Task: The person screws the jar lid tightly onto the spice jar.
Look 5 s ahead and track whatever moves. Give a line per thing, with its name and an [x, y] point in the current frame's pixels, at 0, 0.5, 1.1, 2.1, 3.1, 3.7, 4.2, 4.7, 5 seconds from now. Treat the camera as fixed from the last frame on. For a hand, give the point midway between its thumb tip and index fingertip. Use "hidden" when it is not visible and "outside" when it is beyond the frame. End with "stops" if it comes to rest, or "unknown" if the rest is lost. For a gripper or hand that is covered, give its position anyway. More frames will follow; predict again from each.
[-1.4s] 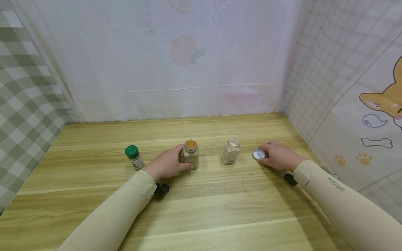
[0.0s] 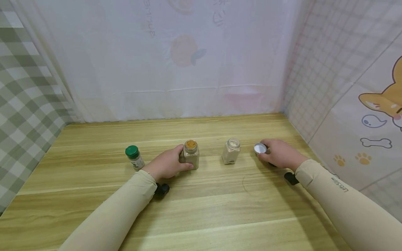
silver metal jar lid: [260, 149] [261, 144] [258, 138] [240, 136] [218, 139] [210, 142] [206, 145] stops
right hand: [264, 153] [264, 149] [261, 143] [243, 139] [223, 143] [215, 146] [211, 149] stops

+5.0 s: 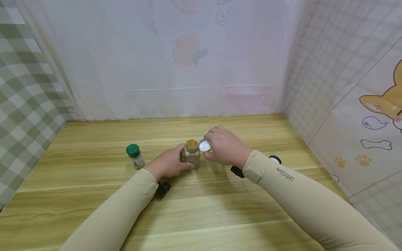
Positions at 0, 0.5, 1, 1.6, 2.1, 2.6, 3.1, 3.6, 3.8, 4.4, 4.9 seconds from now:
silver metal jar lid: [205, 145] [205, 144] [204, 143] [202, 142] [198, 142] [196, 142] [193, 143] stops
right hand: [210, 149] [209, 149] [206, 146] [204, 145] [200, 146] [199, 147] [198, 147] [195, 147] stops

